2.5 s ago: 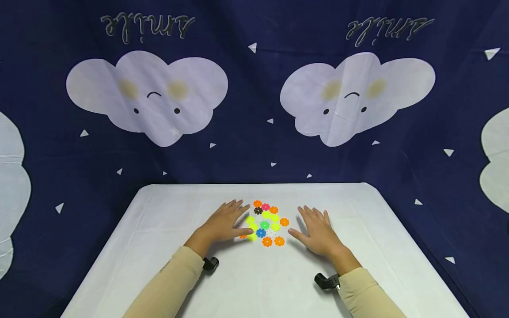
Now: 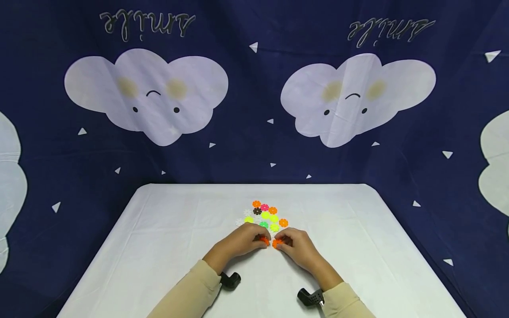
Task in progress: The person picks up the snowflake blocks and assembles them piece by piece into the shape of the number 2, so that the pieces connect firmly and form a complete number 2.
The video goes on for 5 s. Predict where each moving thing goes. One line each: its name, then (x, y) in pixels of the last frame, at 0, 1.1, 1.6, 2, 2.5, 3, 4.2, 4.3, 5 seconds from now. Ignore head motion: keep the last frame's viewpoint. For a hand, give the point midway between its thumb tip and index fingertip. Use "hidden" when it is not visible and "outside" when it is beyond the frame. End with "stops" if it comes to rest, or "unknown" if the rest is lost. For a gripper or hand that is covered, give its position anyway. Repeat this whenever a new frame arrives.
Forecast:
orange snowflake block: (265, 241) (266, 233) (267, 235) (267, 238) (267, 237) (262, 236) (256, 227) stops
orange snowflake block: (277, 243) (275, 234) (274, 236) (274, 239) (273, 238) (270, 237) (264, 228) stops
left hand: (270, 244) (267, 235) (267, 237) (269, 239) (269, 238) (270, 238) (264, 229) stops
right hand: (277, 243) (277, 237) (276, 238) (276, 240) (275, 240) (271, 238) (271, 235) (271, 235) (273, 228)

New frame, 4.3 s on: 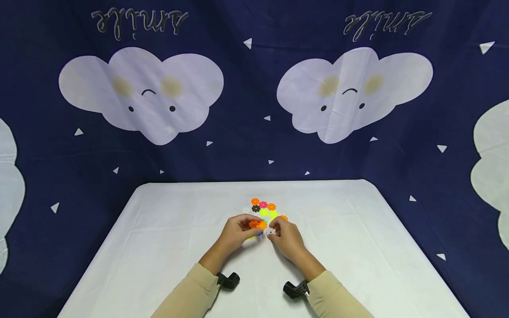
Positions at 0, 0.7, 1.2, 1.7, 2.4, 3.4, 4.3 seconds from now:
orange snowflake block: (254, 224) (253, 224) (253, 225) (253, 227) (249, 220) (238, 215) (237, 216)
orange snowflake block: (262, 225) (261, 225) (261, 226) (261, 228) (256, 223) (246, 216) (245, 216)
white snowflake block: (271, 231) (268, 227) (268, 226) (266, 227) (263, 223) (253, 217) (252, 215)
blue snowflake block: hidden (260, 232) (260, 232) hidden hidden (258, 230) (259, 221)
left hand: (262, 226) (261, 225) (261, 226) (261, 228) (261, 223) (253, 217) (253, 214)
right hand: (269, 232) (271, 224) (270, 225) (268, 227) (265, 224) (258, 232) (259, 224)

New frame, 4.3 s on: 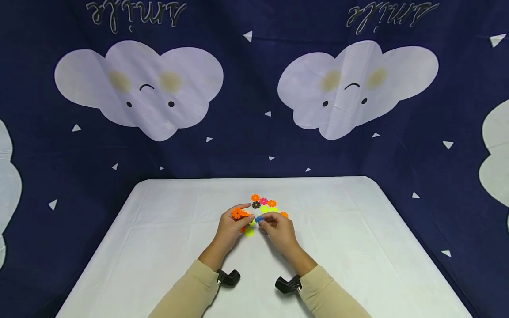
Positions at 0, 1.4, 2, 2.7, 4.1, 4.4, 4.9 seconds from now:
orange snowflake block: (237, 214) (241, 215) (241, 216) (224, 205) (232, 204) stops
orange snowflake block: (245, 214) (249, 214) (249, 213) (231, 204) (239, 206) stops
white snowflake block: (252, 213) (257, 212) (256, 211) (239, 202) (247, 205) (249, 207) (250, 207)
blue snowflake block: (259, 219) (261, 218) (260, 215) (244, 208) (252, 211) stops
neon yellow snowflake block: (250, 231) (250, 231) (250, 231) (250, 231) (256, 219) stops
left hand: (253, 211) (256, 215) (259, 215) (243, 207) (251, 212) (253, 212) (256, 214)
right hand: (260, 221) (261, 220) (263, 217) (251, 231) (259, 219) stops

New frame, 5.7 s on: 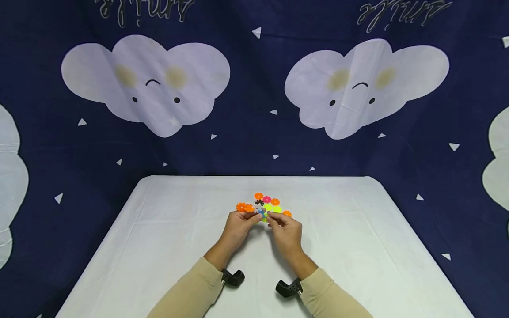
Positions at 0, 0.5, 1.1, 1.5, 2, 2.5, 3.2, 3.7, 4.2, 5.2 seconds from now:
orange snowflake block: (241, 208) (242, 199) (245, 199) (241, 193) (230, 192) (231, 193) (233, 200) (231, 202) (234, 201) (231, 211)
orange snowflake block: (249, 208) (250, 202) (253, 204) (248, 197) (238, 193) (239, 194) (240, 199) (238, 202) (241, 201) (237, 207)
white snowflake block: (257, 208) (257, 203) (259, 204) (253, 200) (243, 194) (245, 195) (245, 198) (244, 200) (246, 201) (243, 204)
blue snowflake block: (262, 212) (262, 209) (261, 210) (256, 206) (248, 199) (250, 201) (251, 202) (250, 205) stops
neon yellow snowflake block: (266, 217) (265, 215) (262, 218) (259, 214) (254, 206) (255, 206) stops
left hand: (262, 214) (261, 215) (263, 218) (256, 213) (249, 207) (251, 208) (253, 209) stops

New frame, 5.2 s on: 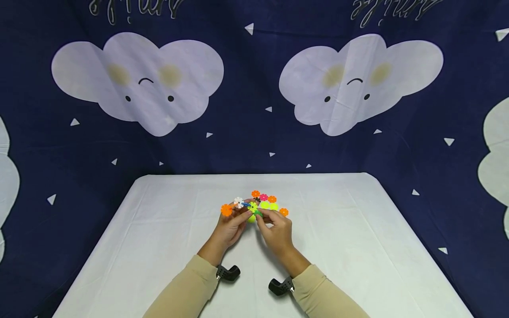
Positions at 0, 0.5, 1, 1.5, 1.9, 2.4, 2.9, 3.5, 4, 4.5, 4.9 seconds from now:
orange snowflake block: (227, 210) (230, 212) (230, 223) (228, 219) (222, 212) (220, 211) (220, 210) (221, 209) (222, 206) stops
orange snowflake block: (284, 212) (284, 212) (284, 212) (284, 212) (284, 212) (283, 212) (267, 213) (256, 216) stops
left hand: (250, 209) (255, 209) (258, 209) (260, 214) (252, 210) (249, 210) (248, 209) (248, 208) (252, 208) stops
right hand: (258, 213) (258, 214) (261, 213) (261, 215) (271, 208) (282, 211) (267, 212) (257, 218) stops

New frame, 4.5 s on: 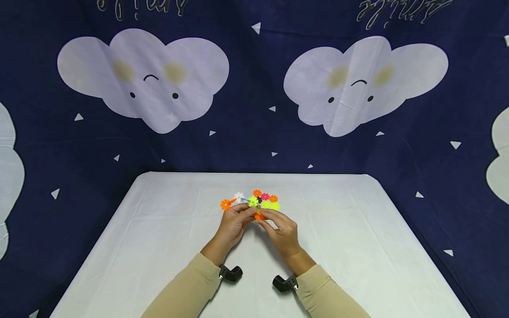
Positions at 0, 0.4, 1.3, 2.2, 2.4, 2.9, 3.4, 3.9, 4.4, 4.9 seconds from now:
white snowflake block: (239, 197) (239, 195) (236, 196) (230, 195) (230, 195) (230, 197) (231, 197) (233, 197) (231, 199) (228, 192)
blue snowflake block: (245, 200) (247, 199) (243, 198) (238, 197) (237, 197) (237, 197) (238, 198) (241, 199) (238, 200) (236, 192)
neon yellow snowflake block: (253, 201) (254, 201) (250, 200) (246, 199) (245, 198) (245, 198) (246, 199) (248, 200) (245, 198) (244, 194)
orange snowflake block: (259, 216) (260, 215) (257, 214) (254, 211) (253, 211) (253, 211) (254, 212) (257, 212) (258, 207) (254, 205)
neon yellow snowflake block: hidden hidden (274, 215) (258, 218) (258, 218) (258, 218) (257, 218) (258, 218) (260, 214) (257, 211)
right hand: (260, 217) (260, 216) (273, 216) (260, 219) (260, 219) (261, 219) (260, 219) (261, 217) (261, 215) (266, 212)

